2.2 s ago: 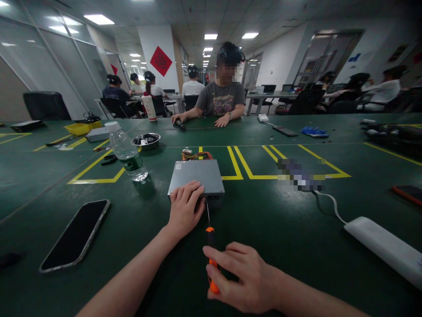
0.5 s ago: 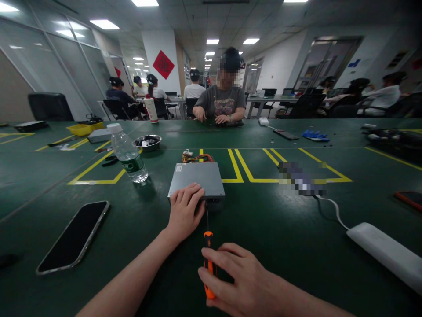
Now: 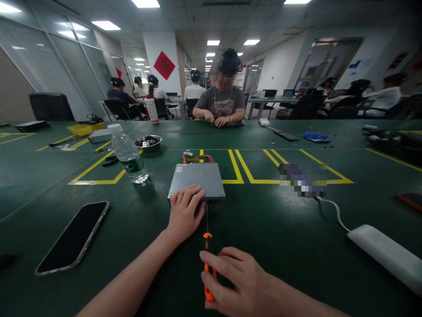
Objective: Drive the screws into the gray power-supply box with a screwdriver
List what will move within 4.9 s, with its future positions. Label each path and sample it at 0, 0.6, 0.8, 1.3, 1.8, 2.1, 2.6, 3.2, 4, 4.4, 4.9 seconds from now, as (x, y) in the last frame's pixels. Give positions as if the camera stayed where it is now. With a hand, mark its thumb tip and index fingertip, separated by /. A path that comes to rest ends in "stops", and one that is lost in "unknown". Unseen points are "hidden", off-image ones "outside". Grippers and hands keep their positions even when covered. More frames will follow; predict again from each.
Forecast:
orange and black screwdriver: (208, 250) (213, 249) (209, 249) (209, 249) (211, 249) (215, 249) (235, 251) (236, 245) (239, 242) stops
right hand: (208, 305)/(205, 281) (211, 301)/(208, 280) (210, 303)/(203, 278) (211, 306)/(209, 278) (212, 307)/(210, 278) (215, 303)/(211, 269) (243, 294)/(234, 273) (243, 284)/(236, 265) (247, 296)/(245, 267) (250, 284)/(242, 270) (252, 297)/(240, 269)

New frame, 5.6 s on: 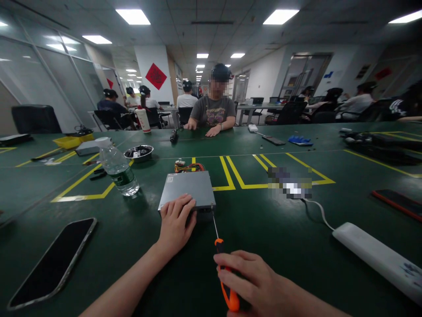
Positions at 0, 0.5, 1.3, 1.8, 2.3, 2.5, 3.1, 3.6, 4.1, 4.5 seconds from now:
right hand: outside/(220, 280) outside/(221, 280) (230, 316)/(222, 281) (222, 316)/(218, 285) (230, 285)/(223, 274) (231, 276)/(226, 258) (221, 285)/(223, 262) (224, 279)/(223, 256) (227, 277)/(227, 256) (225, 282)/(227, 256)

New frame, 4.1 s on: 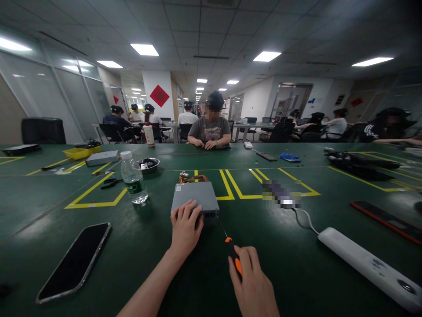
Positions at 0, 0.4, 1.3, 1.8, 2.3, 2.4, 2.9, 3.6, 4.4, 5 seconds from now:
orange and black screwdriver: (231, 247) (230, 249) (220, 249) (213, 248) (214, 247) (217, 246) (216, 245) (211, 249) (210, 250) (214, 253)
right hand: (233, 261)/(232, 250) (232, 264)/(231, 251) (223, 258)/(219, 246) (214, 265)/(209, 244) (217, 269)/(209, 251) (218, 265)/(212, 251) (215, 267)/(209, 251) (213, 274)/(206, 255) (216, 269)/(209, 252) (215, 264)/(210, 250)

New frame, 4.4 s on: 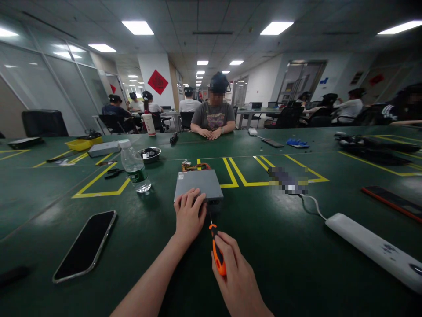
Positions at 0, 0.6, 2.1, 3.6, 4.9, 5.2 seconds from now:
orange and black screwdriver: (215, 236) (218, 239) (221, 235) (236, 233) (235, 233) (232, 234)
right hand: (221, 254)/(213, 238) (220, 249)/(214, 236) (225, 248)/(218, 229) (236, 251)/(233, 234) (239, 249)/(233, 238) (234, 252)/(231, 238)

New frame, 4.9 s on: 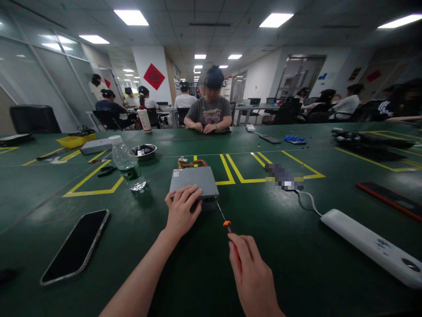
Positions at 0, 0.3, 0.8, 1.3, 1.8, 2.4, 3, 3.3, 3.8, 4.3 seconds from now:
orange and black screwdriver: (229, 232) (226, 233) (228, 232) (228, 233) (229, 234) (218, 234) (214, 234) stops
right hand: (233, 248)/(227, 237) (228, 251)/(225, 236) (228, 251)/(227, 232) (227, 250)/(224, 238) (230, 245)/(230, 236) (219, 246)/(218, 237) (216, 253)/(209, 238) (215, 260)/(206, 236) stops

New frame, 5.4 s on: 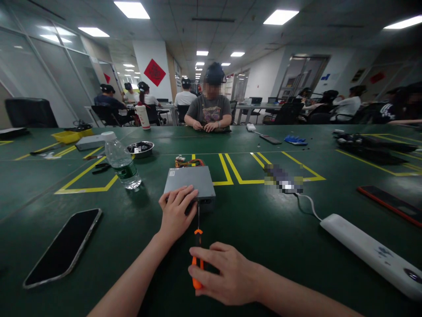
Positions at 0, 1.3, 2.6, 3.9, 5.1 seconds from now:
orange and black screwdriver: (198, 244) (201, 243) (203, 244) (202, 242) (222, 236)
right hand: (197, 291)/(191, 271) (204, 289)/(193, 269) (200, 289)/(202, 278) (200, 290)/(200, 269) (228, 270)/(217, 255)

